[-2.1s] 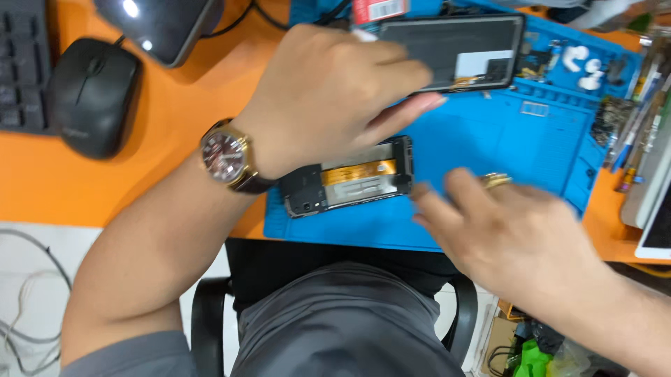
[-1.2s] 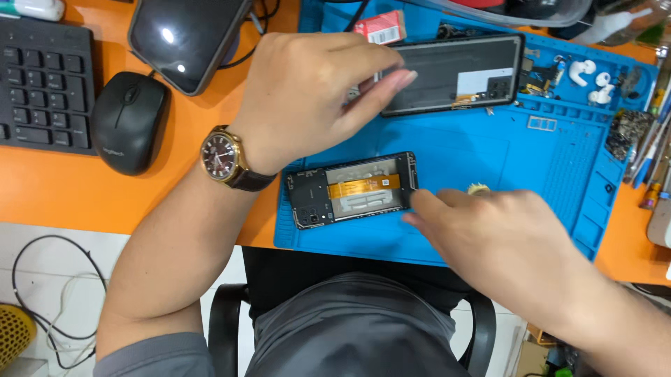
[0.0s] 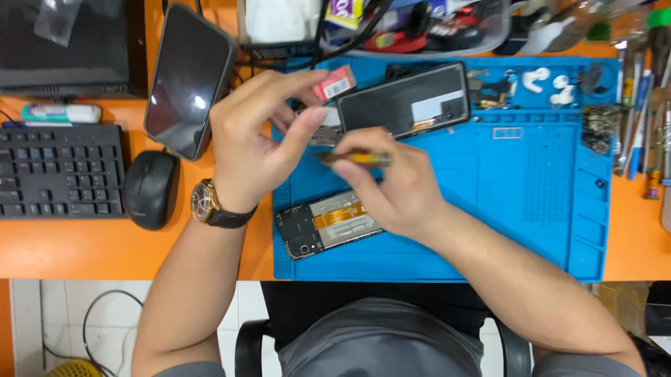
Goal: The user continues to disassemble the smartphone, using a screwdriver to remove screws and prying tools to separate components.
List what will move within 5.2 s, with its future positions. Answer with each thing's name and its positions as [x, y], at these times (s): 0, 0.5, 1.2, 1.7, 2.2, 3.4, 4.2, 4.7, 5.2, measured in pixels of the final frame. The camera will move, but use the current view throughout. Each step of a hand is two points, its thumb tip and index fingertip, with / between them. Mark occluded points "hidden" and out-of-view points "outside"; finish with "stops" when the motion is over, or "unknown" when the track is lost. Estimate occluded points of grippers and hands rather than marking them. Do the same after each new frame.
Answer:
precision screwdriver with yellow and tan handle: [359, 158] [433, 154] [432, 163] [417, 159] [444, 218] [435, 207] [460, 205] [432, 211] [426, 223]
left hand: [321, 113]/[325, 81] [361, 168]/[359, 151] [360, 173]/[357, 154] [363, 181]/[360, 139] [348, 187]/[358, 140] [359, 160]/[348, 143] [393, 206]/[395, 197] [354, 137]/[338, 140] [351, 125]/[351, 112]
right hand: [341, 164]/[339, 150] [423, 157]/[426, 141] [414, 171]/[428, 151] [399, 159]/[418, 143] [433, 221]/[431, 212] [414, 214]/[411, 202] [454, 209]/[451, 193] [419, 211]/[417, 206] [410, 225]/[409, 214]

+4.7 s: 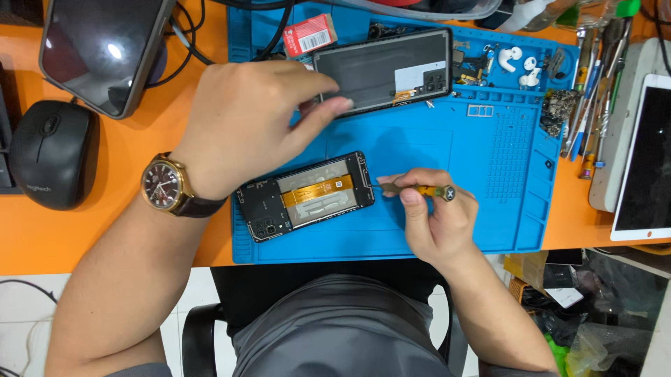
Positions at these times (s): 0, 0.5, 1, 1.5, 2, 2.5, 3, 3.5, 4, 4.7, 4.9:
precision screwdriver with yellow and tan handle: [418, 191] [415, 204] hidden hidden hidden [330, 132] [296, 147] [446, 101] [453, 120] [462, 129] [464, 131]
left hand: [344, 103]/[322, 105] [330, 89]/[331, 74] [334, 105]/[334, 99] [342, 105]/[330, 102] [326, 84]/[303, 107] [265, 10]/outside [279, 22]/outside [348, 155]/[365, 92] [366, 134]/[371, 119] [364, 135]/[368, 127] [365, 136]/[368, 129]
right hand: [406, 191]/[401, 184] [400, 206]/[398, 195] [379, 190]/[371, 196] [389, 188]/[391, 190] [371, 192]/[409, 196] [306, 138]/[314, 135] [274, 154]/[271, 143] [463, 98]/[431, 90] [469, 122]/[443, 110] [479, 130]/[452, 116] [480, 134]/[454, 117]

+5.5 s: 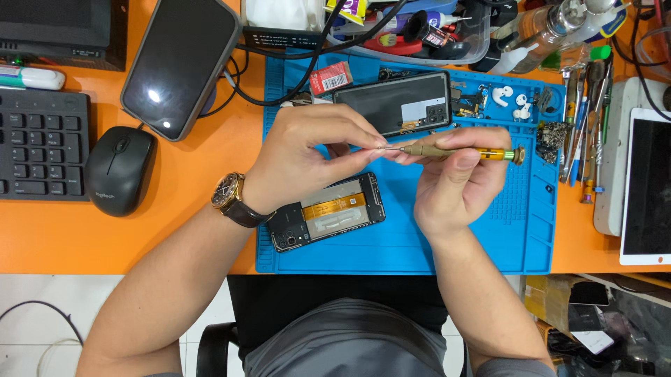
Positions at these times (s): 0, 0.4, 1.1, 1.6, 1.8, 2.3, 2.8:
precision screwdriver with yellow and tan handle: [458, 153] [467, 146] [419, 236] hidden hidden hidden hidden
left hand: [379, 155]/[383, 150] [381, 153]/[382, 146] [368, 130]/[370, 130] [378, 135]/[383, 130] [370, 138]/[375, 133] [367, 140]/[372, 136] [366, 148]/[373, 142]
right hand: [467, 154]/[452, 142] [483, 147]/[459, 138] [407, 237]/[406, 226] [415, 232]/[403, 226] [392, 232]/[419, 239] [400, 228]/[417, 231] [409, 234]/[415, 248]

